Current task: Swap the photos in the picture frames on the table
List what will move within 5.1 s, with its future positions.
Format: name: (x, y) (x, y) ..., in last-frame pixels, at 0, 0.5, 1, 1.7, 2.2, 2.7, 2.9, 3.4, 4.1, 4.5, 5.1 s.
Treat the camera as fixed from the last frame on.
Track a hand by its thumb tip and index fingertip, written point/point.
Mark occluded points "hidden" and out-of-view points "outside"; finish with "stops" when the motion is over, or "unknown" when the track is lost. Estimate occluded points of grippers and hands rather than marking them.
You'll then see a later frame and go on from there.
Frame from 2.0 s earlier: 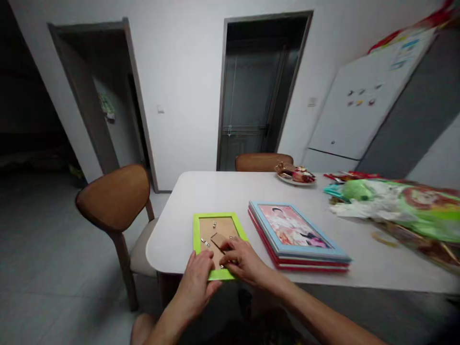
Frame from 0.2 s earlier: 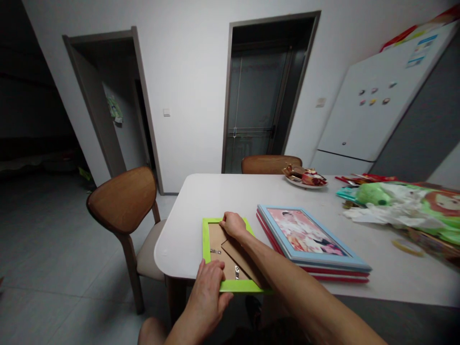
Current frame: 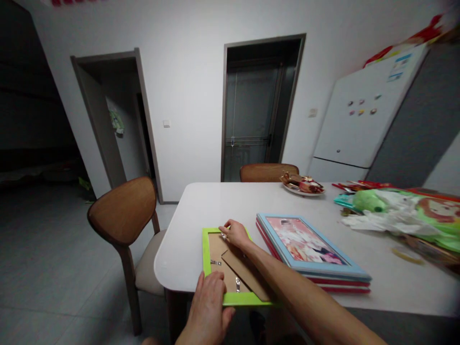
green picture frame: (234, 265) (271, 240) (418, 227) (331, 241) (250, 208) (236, 204) (236, 204) (236, 204) (236, 204) (229, 207) (234, 234)
brown backing board of the green frame: (233, 263) (232, 227) hidden hidden hidden hidden hidden hidden hidden hidden hidden
photo of a woman in a yellow dress: hidden hidden (404, 222) (329, 238) (249, 206) (236, 204) (236, 204) (236, 204) (236, 204) (228, 206) (236, 233)
light blue picture frame: (306, 243) (306, 243) (310, 253) (317, 269) (240, 228) (230, 208) stops
stack of red picture frames: (316, 284) (316, 284) (316, 284) (325, 280) (246, 233) (238, 229) stops
left hand: (230, 311)/(232, 290) (226, 259)/(226, 251) (286, 237)/(269, 213) (295, 274)/(286, 249) (223, 224)/(221, 220) (209, 214)/(206, 211) (229, 204)/(216, 185) (250, 207)/(229, 180) (209, 193)/(229, 221) (218, 216)/(225, 229) (230, 243)/(227, 234)
right hand: (221, 226)/(224, 227) (254, 250)/(244, 251) (316, 224)/(307, 225) (338, 248)/(328, 250) (259, 215)/(260, 214) (250, 208)/(253, 201) (244, 204)/(250, 177) (252, 209)/(250, 182) (246, 195)/(242, 224) (229, 219)/(228, 212) (240, 235)/(238, 219)

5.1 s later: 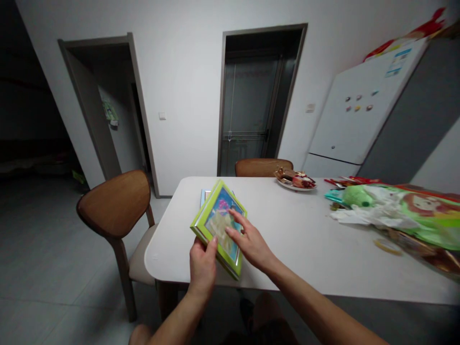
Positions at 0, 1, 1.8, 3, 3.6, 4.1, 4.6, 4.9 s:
green picture frame: (221, 227) (233, 264) (230, 257) (226, 257) (226, 258) (227, 258) (225, 255) (227, 259)
brown backing board of the green frame: hidden (232, 263) (230, 256) (226, 256) (225, 255) (227, 255) (224, 253) (227, 250)
left hand: (218, 236)/(215, 227) (256, 303)/(262, 293) (223, 304)/(219, 272) (221, 301)/(221, 277) (220, 299)/(221, 268) (220, 299)/(221, 269) (220, 301)/(221, 283) (216, 274)/(212, 253)
right hand: (227, 228)/(227, 213) (253, 258)/(247, 242) (246, 247)/(241, 243) (219, 232)/(216, 232) (209, 249)/(208, 249) (233, 282)/(226, 279) (230, 266)/(223, 252) (234, 259)/(226, 249)

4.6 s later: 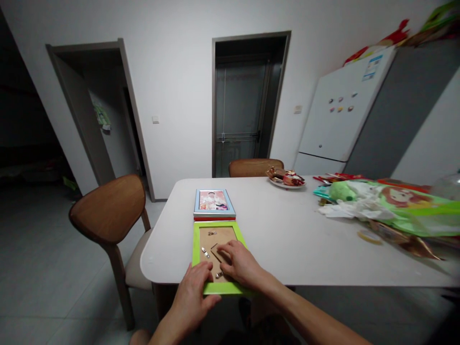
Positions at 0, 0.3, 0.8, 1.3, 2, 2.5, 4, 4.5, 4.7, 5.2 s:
green picture frame: (219, 256) (222, 259) (225, 258) (229, 258) (234, 255) (236, 258) (236, 264) (235, 259) stops
brown backing board of the green frame: (218, 253) (221, 250) (177, 251) (178, 256) (168, 256) stops
photo of a woman in a yellow dress: hidden hidden (224, 256) (229, 256) (204, 239) (197, 254) (234, 248) (235, 252) (237, 251) (234, 254)
left hand: (216, 301)/(217, 283) (211, 275)/(207, 254) (167, 252)/(166, 242) (170, 257)/(169, 243) (203, 255)/(203, 234) (179, 273)/(177, 259) (210, 257)/(202, 240) (222, 291)/(220, 266) (222, 291)/(221, 266) (223, 291)/(222, 269)
right hand: (225, 266)/(218, 253) (229, 259)/(221, 249) (234, 248)/(232, 237) (249, 248)/(247, 232) (250, 243)/(251, 224) (257, 250)/(253, 238) (246, 240)/(236, 234) (247, 241)/(237, 236) (249, 240)/(241, 234) (247, 240)/(243, 239)

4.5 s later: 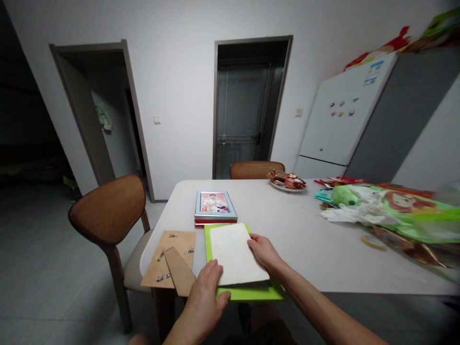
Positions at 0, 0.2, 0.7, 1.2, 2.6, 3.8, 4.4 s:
brown backing board of the green frame: (171, 258) (171, 258) (171, 258) (171, 258) (230, 256) stops
left hand: (223, 294)/(222, 268) (224, 295)/(222, 268) (225, 295)/(224, 272) (199, 303)/(201, 269) (221, 279)/(227, 278) (229, 302)/(227, 277) (225, 302)/(223, 271)
right hand: (249, 244)/(238, 238) (251, 243)/(242, 236) (249, 242)/(245, 241) (238, 246)/(237, 240) (249, 275)/(235, 264) (248, 252)/(241, 249) (221, 260)/(213, 262)

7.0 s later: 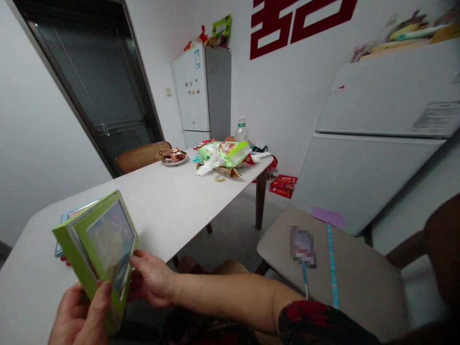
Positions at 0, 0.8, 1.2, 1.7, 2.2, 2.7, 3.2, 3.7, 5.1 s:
green picture frame: (104, 255) (172, 212) stops
photo of a woman in a yellow dress: (110, 247) (171, 211) stops
light blue picture frame: (75, 215) (75, 215) (79, 228) (65, 263) (82, 300) (112, 291) (112, 292) (100, 300) (115, 291)
brown backing board of the blue frame: hidden hidden hidden hidden hidden (45, 324) (35, 334) outside (25, 344)
pink photo of a person in white: (87, 225) (87, 225) (87, 224) (83, 254) hidden hidden hidden hidden hidden
left hand: (108, 283)/(105, 273) (159, 245)/(156, 230) (116, 262)/(110, 252) (63, 277)/(67, 269) (114, 320)/(120, 285) (125, 341)/(128, 300) outside/(112, 337) outside/(108, 336) outside/(102, 318)
right hand: (126, 258)/(123, 256) (189, 203)/(184, 199) (113, 236)/(108, 226) (84, 285)/(78, 276) (109, 261)/(102, 260) (145, 265)/(138, 256) (136, 260)/(138, 262) (114, 318)/(110, 325) (101, 267)/(100, 262)

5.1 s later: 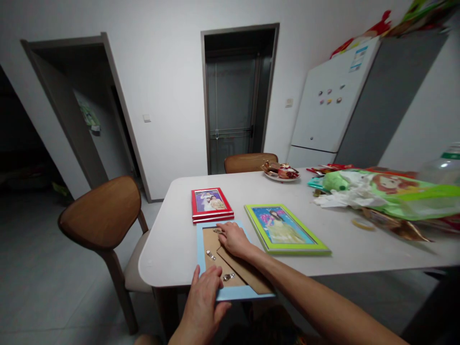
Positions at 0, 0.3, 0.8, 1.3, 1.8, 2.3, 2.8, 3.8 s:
brown backing board of the blue frame: (229, 258) (226, 253) (235, 249) (182, 252) (174, 254) (169, 254) stops
cream printed paper insert: hidden hidden hidden (232, 250) (226, 252) (223, 254) (227, 253) hidden
left hand: (221, 302)/(226, 273) (222, 301)/(226, 283) (222, 285)/(218, 259) (167, 257)/(162, 247) (154, 258)/(152, 250) (226, 296)/(220, 264) (230, 292)/(226, 269) (178, 274)/(173, 262)
right hand: (221, 234)/(217, 229) (234, 278)/(227, 264) (243, 260)/(232, 245) (249, 248)/(246, 234) (242, 251)/(239, 250) (237, 257)/(227, 258) (248, 247)/(244, 225) (251, 247)/(248, 242)

